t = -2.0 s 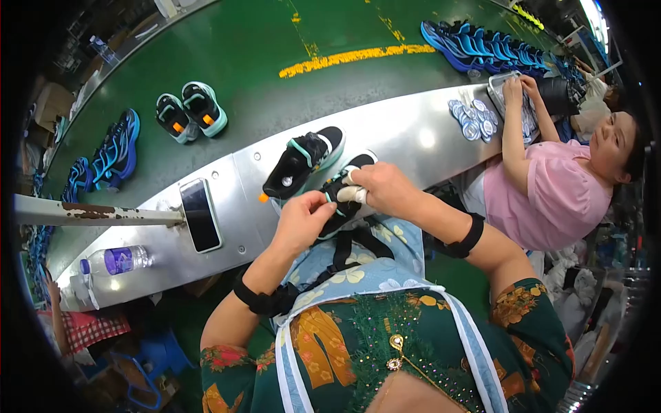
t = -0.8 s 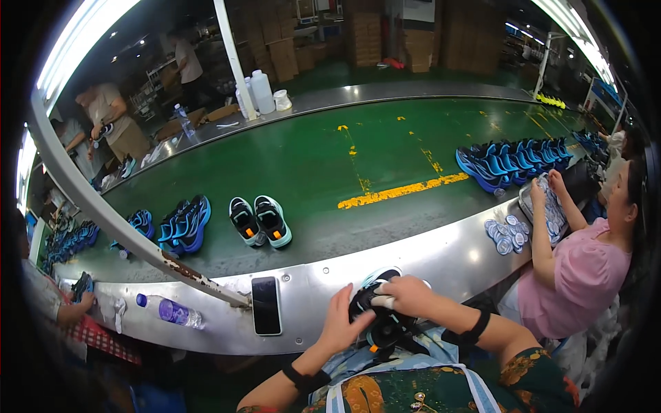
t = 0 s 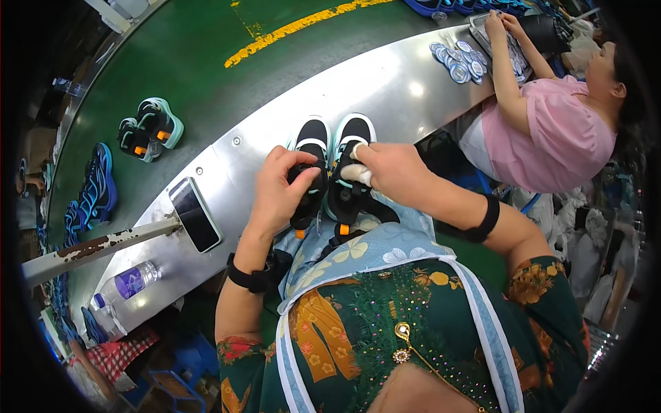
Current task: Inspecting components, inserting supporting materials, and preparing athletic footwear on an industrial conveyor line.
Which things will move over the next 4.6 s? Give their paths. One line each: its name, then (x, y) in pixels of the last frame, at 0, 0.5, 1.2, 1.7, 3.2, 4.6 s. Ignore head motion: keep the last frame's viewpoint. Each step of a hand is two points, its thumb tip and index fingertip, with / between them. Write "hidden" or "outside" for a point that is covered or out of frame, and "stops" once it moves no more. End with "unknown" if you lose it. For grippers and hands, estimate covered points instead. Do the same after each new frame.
black and mint sneaker: (308, 170) (308, 173) (318, 172) (329, 169) (339, 163) (346, 162)
black and mint sneaker: (349, 170) (350, 166) (366, 167) (381, 171) (387, 153) (386, 151)
left hand: (315, 174)/(312, 161) (310, 173)/(315, 158) (318, 174)/(320, 159) (333, 183)/(335, 175) (378, 175)/(387, 182) (357, 182)/(359, 150)
right hand: (355, 175)/(359, 159) (361, 172)/(365, 155) (360, 177)/(373, 160) (382, 149)/(378, 142) (394, 171)/(378, 158) (339, 140)/(330, 110)

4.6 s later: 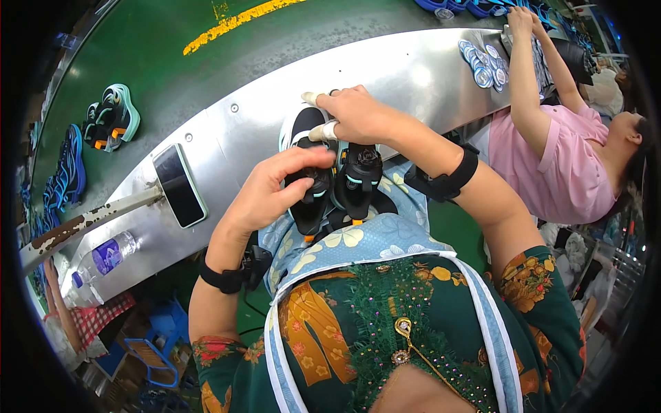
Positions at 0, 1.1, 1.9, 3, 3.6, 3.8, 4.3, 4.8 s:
black and mint sneaker: (308, 170) (305, 162) (320, 146) (304, 79) (169, 30) (157, 47) stops
black and mint sneaker: (358, 165) (358, 165) (358, 165) (337, 117) (212, 25) (198, 31) stops
black and blue sneaker: hidden hidden hidden outside outside outside (313, 95) (313, 135)
black and blue sneaker: hidden hidden hidden outside outside outside (390, 76) (403, 86)
left hand: (319, 192)/(326, 156) (306, 177)/(304, 157) (322, 184)/(275, 136) (296, 125)/(308, 85) (189, 56)/(179, 37) (237, 103)/(235, 92) (309, 127)/(296, 106) (285, 149)/(285, 143)
right hand: (313, 135)/(309, 97) (308, 134)/(304, 94) (334, 155)/(316, 130) (370, 136)/(360, 113) (431, 23)/outside (425, 20)/(417, 5) (410, 143)/(383, 112) (334, 132)/(295, 120)

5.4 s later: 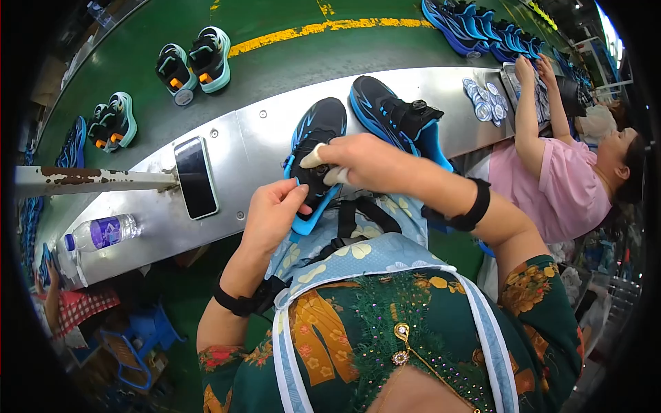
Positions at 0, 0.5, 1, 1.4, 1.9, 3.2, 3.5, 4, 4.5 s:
black and blue sneaker: (314, 163) (302, 150) (303, 143) (303, 143) (303, 143) (347, 134) (354, 132) (364, 133) (380, 131)
black and blue sneaker: (398, 122) (392, 126) (355, 164) (365, 166) (365, 161) (384, 144) (391, 144) (402, 144) (404, 146)
left hand: (310, 185)/(316, 192) (289, 211)/(293, 193) (332, 173)/(333, 153) (331, 163)/(332, 161) (360, 188)/(363, 189) (350, 146)/(361, 129) (355, 141)/(367, 126) (363, 137)/(369, 117) (378, 139)/(383, 120)
right hand: (330, 186)/(308, 165) (436, 191)/(432, 166) (402, 201)/(387, 185) (383, 176)/(361, 160) (375, 172)/(369, 149) (390, 154)/(394, 133) (395, 158)/(402, 138) (408, 157)/(414, 141) (407, 152)/(419, 136)

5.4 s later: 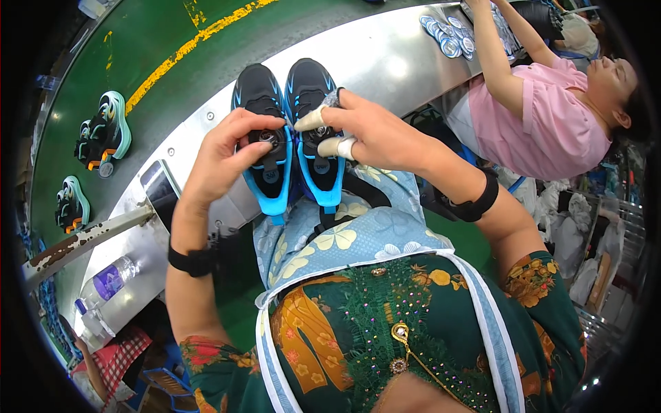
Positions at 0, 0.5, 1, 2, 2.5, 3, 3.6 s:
black and blue sneaker: (262, 139) (290, 119) stops
black and blue sneaker: (316, 134) (324, 127) (334, 121) (349, 112) (363, 111) (360, 109) (368, 107)
left hand: (259, 144)/(269, 118) (328, 157)/(343, 158) (333, 143)/(350, 147) (347, 137)/(362, 140) (351, 133)/(368, 143) (358, 132)/(375, 136) (368, 132)/(383, 137)
right hand: (324, 152)/(307, 123) (325, 146)/(312, 121) (335, 132)/(330, 118) (359, 129)/(340, 103) (373, 127)/(354, 104) (380, 121)/(359, 101) (385, 117)/(381, 95)

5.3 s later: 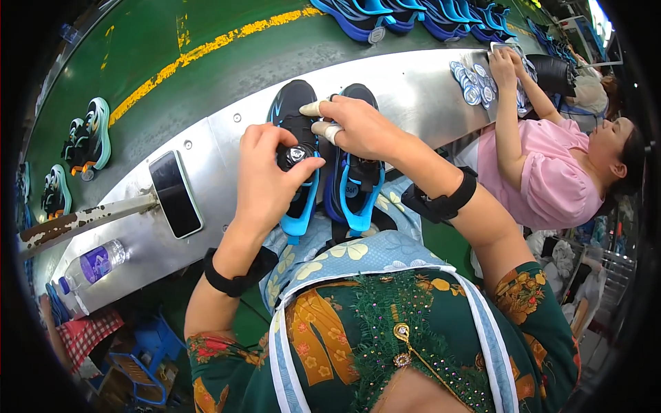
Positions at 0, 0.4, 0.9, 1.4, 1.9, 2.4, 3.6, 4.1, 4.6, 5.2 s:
black and blue sneaker: (295, 155) (301, 156) (308, 151) (313, 152) (296, 130) (148, 61) stops
black and blue sneaker: (356, 160) (356, 160) (356, 160) (356, 160) (351, 153) (212, 12) (193, 25) stops
black and blue sneaker: (349, 19) (349, 19) (349, 19) (349, 19) (349, 19) (349, 19) (349, 19) (349, 19) (349, 19) (307, 140)
black and blue sneaker: (393, 13) (393, 13) (393, 13) (393, 13) (393, 13) (393, 13) (375, 129) (377, 146) (378, 139) (373, 151)
left hand: (310, 168)/(295, 142) (304, 192)/(304, 140) (293, 177)/(277, 143) (299, 174)/(284, 146) (335, 185)/(335, 132) outside (362, 186)/(366, 189) (371, 157)/(371, 174) (366, 158)/(371, 164) (287, 132)/(280, 147)
right hand: (317, 130)/(307, 111) (323, 133)/(311, 111) (302, 163)/(311, 143) (314, 161)/(320, 139) (373, 151)/(370, 131) (409, 128)/(406, 114) (385, 147)/(365, 108) (395, 153)/(369, 137) (390, 144)/(388, 126) (343, 133)/(311, 118)

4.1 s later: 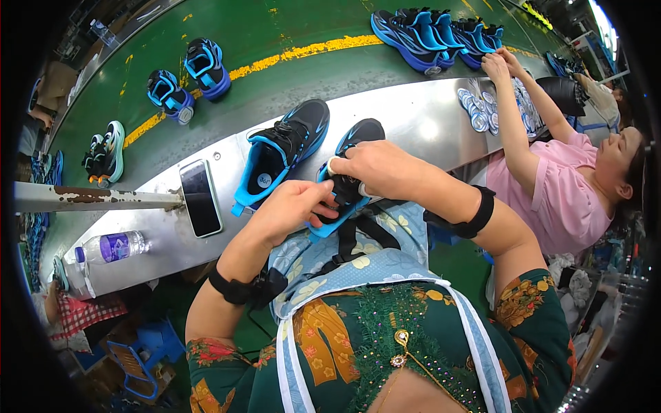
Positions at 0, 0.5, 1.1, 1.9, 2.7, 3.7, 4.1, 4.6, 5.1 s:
black and blue sneaker: (281, 153) (281, 153) (295, 168) (302, 168) (333, 159) (357, 162) (362, 160) (379, 160) (385, 159)
black and blue sneaker: (346, 178) (348, 171) (346, 182) (360, 166) (380, 155) (404, 157) (408, 156) (421, 156) (429, 154)
left hand: (331, 189)/(336, 204) (329, 189)/(335, 195) (271, 162)/(266, 174) (305, 211)/(307, 211) (334, 184)/(339, 169) (358, 175)/(367, 162) (365, 169)/(370, 153) (386, 172)/(390, 143) (385, 180)/(394, 143)
right hand: (366, 184)/(338, 169) (355, 177)/(354, 158) (318, 165)/(289, 150) (359, 174)/(352, 159) (378, 178)/(384, 160) (405, 187)/(406, 164) (415, 177)/(411, 152) (426, 167)/(433, 146) (434, 161)/(434, 142)

